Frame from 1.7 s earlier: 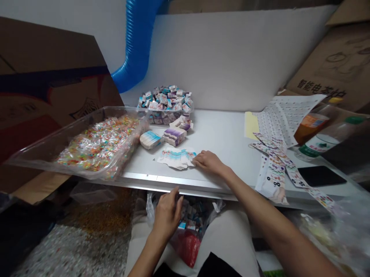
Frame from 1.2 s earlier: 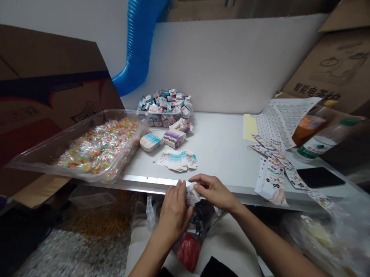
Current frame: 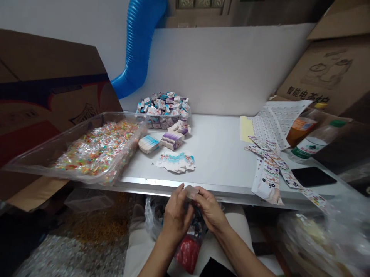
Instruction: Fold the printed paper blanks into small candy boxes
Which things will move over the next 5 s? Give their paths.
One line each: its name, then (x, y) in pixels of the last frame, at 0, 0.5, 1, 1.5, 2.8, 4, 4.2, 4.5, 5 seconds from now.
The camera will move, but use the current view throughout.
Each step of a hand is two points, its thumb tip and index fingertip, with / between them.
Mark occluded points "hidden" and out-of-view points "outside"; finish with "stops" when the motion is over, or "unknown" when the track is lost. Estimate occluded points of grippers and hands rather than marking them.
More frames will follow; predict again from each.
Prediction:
white and blue paper box blank: (190, 193) (188, 199) (188, 202) (188, 205) hidden hidden hidden hidden hidden
white and blue paper box blank: hidden hidden hidden hidden (195, 167) (194, 199) (193, 198) (193, 199) (189, 196)
left hand: (188, 203)/(188, 189) (188, 208)/(186, 190) (187, 212)/(185, 194) (184, 214)/(185, 197) (189, 198)/(191, 189) (184, 209)/(192, 190) (185, 206)/(190, 193) (188, 211)/(189, 189) (187, 207)/(187, 192)
right hand: (192, 193)/(187, 190) (192, 194)/(185, 189) (195, 203)/(185, 194) (192, 197)/(184, 190) (194, 176)/(193, 164) (195, 200)/(197, 203) (195, 199)/(198, 202) (196, 198)/(199, 201) (193, 194)/(194, 201)

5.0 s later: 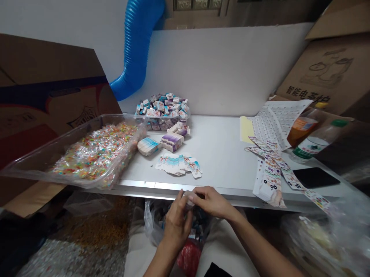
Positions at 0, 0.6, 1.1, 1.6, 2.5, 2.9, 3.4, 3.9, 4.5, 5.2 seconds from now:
white and blue paper box blank: (189, 199) (187, 201) (184, 203) (182, 204) hidden hidden hidden hidden hidden hidden
white and blue paper box blank: (195, 168) (195, 168) (195, 168) (195, 168) (193, 197) (193, 202) (190, 201) (188, 200) (183, 203) (182, 212)
left hand: (187, 211)/(187, 195) (187, 210)/(185, 194) (183, 214)/(180, 193) (183, 212)/(179, 191) (188, 204)/(188, 183) (188, 211)/(192, 193) (186, 212)/(190, 199) (188, 210)/(185, 196) (185, 215)/(181, 192) (186, 218)/(182, 198)
right hand: (193, 197)/(193, 204) (189, 201)/(182, 193) (190, 216)/(181, 199) (190, 213)/(182, 199) (195, 192)/(199, 205) (198, 204)/(199, 207) (194, 201)/(200, 206) (188, 200)/(182, 196) (191, 216)/(180, 199) (188, 215)/(180, 204)

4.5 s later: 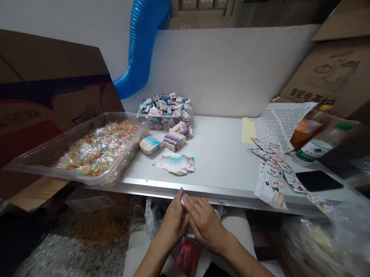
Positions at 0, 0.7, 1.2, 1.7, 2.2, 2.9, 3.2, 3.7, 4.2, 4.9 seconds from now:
white and blue paper box blank: (184, 202) (183, 211) (184, 213) hidden hidden hidden hidden hidden hidden hidden
white and blue paper box blank: hidden hidden hidden (189, 164) (185, 198) (191, 202) (188, 197) (187, 203) (185, 207) hidden
left hand: (186, 214)/(183, 191) (187, 217)/(183, 197) (185, 221)/(181, 199) unknown
right hand: (192, 215)/(181, 198) (190, 214)/(181, 202) (190, 215)/(182, 206) (190, 174)/(189, 163) (192, 190)/(188, 196) (192, 202)/(194, 206) (191, 198)/(184, 198) (190, 201)/(184, 194) (192, 218)/(183, 200) (194, 167)/(189, 165)

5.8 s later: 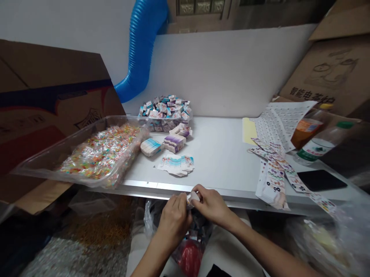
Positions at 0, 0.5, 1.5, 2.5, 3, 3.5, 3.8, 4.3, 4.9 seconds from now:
white and blue paper box blank: (193, 199) (189, 198) (188, 207) (185, 235) (187, 235) (187, 235) (187, 235) (187, 235) hidden
white and blue paper box blank: hidden hidden hidden (187, 163) (188, 164) (195, 184) (191, 189) (197, 195) (195, 194)
white and blue paper box blank: hidden hidden hidden hidden (189, 167) (200, 182) (203, 172) stops
left hand: (185, 210)/(189, 194) (189, 210)/(189, 195) (189, 216)/(187, 197) (187, 227)/(186, 209) (187, 206)/(185, 192) (193, 190)/(190, 172) (194, 194)/(185, 175) (193, 206)/(196, 189) (193, 205)/(192, 192)
right hand: (194, 199)/(193, 197) (193, 200)/(191, 204) (192, 203)/(184, 201) (188, 173)/(188, 157) (199, 172)/(195, 169) (205, 180)/(203, 181) (206, 179)/(204, 174) (198, 196)/(201, 200) (200, 198)/(193, 194)

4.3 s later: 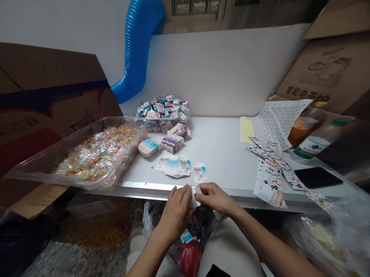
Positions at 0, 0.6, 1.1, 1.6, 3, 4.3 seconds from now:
white and blue paper box blank: (195, 195) (192, 194) (187, 199) (189, 200) (186, 212) hidden
white and blue paper box blank: (200, 172) (200, 172) (200, 172) (200, 172) (200, 172) (195, 202)
left hand: (191, 206)/(193, 190) (191, 205)/(190, 192) (189, 208)/(184, 188) (189, 210)/(189, 195) (185, 208)/(188, 198) (189, 214)/(194, 196)
right hand: (196, 196)/(198, 200) (197, 198)/(190, 194) (191, 199)/(184, 190) (192, 193)/(184, 193) (193, 209)/(185, 201) (198, 204)/(194, 205)

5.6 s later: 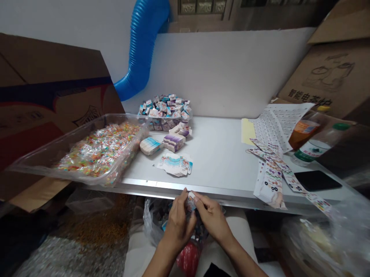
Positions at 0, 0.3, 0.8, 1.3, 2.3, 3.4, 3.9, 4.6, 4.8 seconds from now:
white and blue paper box blank: (191, 202) (189, 204) (186, 208) hidden hidden hidden hidden hidden hidden
white and blue paper box blank: hidden hidden (186, 166) (191, 166) (196, 171) (195, 192) (195, 197) (187, 199) (187, 200)
white and blue paper box blank: hidden hidden hidden (189, 168) (197, 175) stops
left hand: (191, 212)/(189, 192) (189, 212)/(189, 193) (188, 219)/(188, 201) (189, 211)/(189, 198) (194, 194)/(186, 177) (190, 205)/(191, 189) (190, 208)/(192, 193) (186, 209)/(183, 190) (187, 211)/(184, 191)
right hand: (195, 198)/(189, 190) (198, 211)/(187, 193) (187, 182)/(187, 168) (193, 173)/(192, 175) (205, 173)/(202, 174) (197, 191)/(194, 192) (194, 197)/(189, 191) (194, 210)/(185, 193) (196, 209)/(186, 195)

